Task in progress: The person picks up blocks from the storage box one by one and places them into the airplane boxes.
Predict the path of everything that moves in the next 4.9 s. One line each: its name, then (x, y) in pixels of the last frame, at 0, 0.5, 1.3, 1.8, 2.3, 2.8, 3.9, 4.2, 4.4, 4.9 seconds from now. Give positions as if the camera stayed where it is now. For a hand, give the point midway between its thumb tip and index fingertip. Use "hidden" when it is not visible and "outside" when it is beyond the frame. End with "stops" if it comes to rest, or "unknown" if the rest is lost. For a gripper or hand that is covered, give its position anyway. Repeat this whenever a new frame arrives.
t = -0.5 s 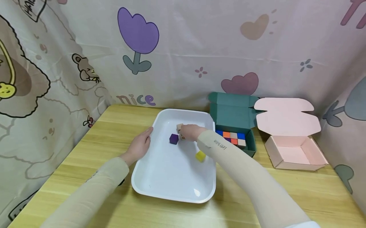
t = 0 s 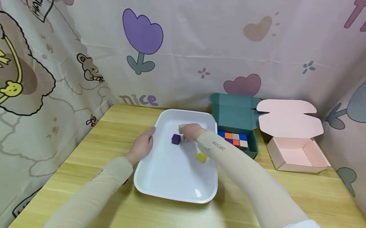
wooden cube block: (185, 138) (185, 139) (205, 124) (226, 128) (231, 139) (231, 143) stops
right hand: (180, 137) (179, 139) (205, 125) (227, 129) (233, 138) (231, 144) (230, 146) stops

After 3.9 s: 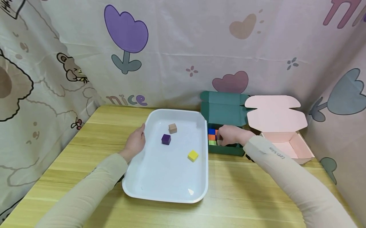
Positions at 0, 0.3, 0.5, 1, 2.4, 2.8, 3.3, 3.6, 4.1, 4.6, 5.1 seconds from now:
purple cube block: (166, 139) (166, 139) (166, 139) (166, 139) (166, 139) (166, 141) (169, 143) (176, 137) (207, 130) (225, 137) (231, 141)
right hand: (219, 144) (219, 144) (218, 143) (218, 143) (163, 141) (162, 145) (166, 143) (172, 140) (203, 133) (223, 138) (229, 143)

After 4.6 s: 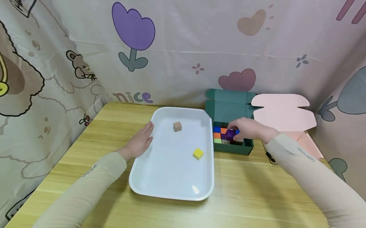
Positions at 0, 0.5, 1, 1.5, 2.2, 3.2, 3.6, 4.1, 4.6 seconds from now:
purple cube block: (230, 135) (237, 139) (235, 140) (234, 141) stops
right hand: (228, 136) (234, 141) (233, 142) (233, 144) (233, 143) (211, 127) (183, 127) (167, 129) (175, 131)

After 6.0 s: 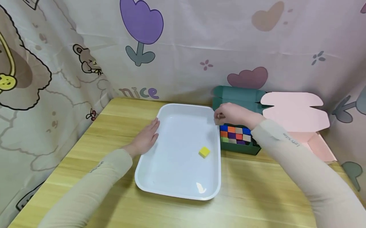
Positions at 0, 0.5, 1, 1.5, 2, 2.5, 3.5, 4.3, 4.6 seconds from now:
wooden cube block: (219, 120) (245, 131) (251, 141) (251, 142) stops
right hand: (213, 123) (240, 133) (247, 142) (246, 145) (244, 144) (244, 145) (245, 142) (196, 152) (197, 156)

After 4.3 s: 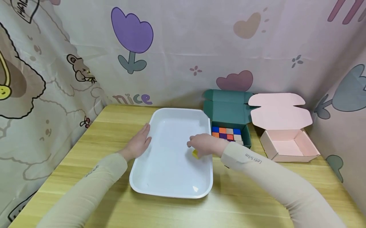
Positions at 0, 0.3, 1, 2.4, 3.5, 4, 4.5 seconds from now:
yellow cube block: (196, 154) (195, 154) (194, 152) (262, 127) hidden hidden hidden
right hand: (189, 153) (190, 156) (189, 156) (259, 128) (268, 142) unknown

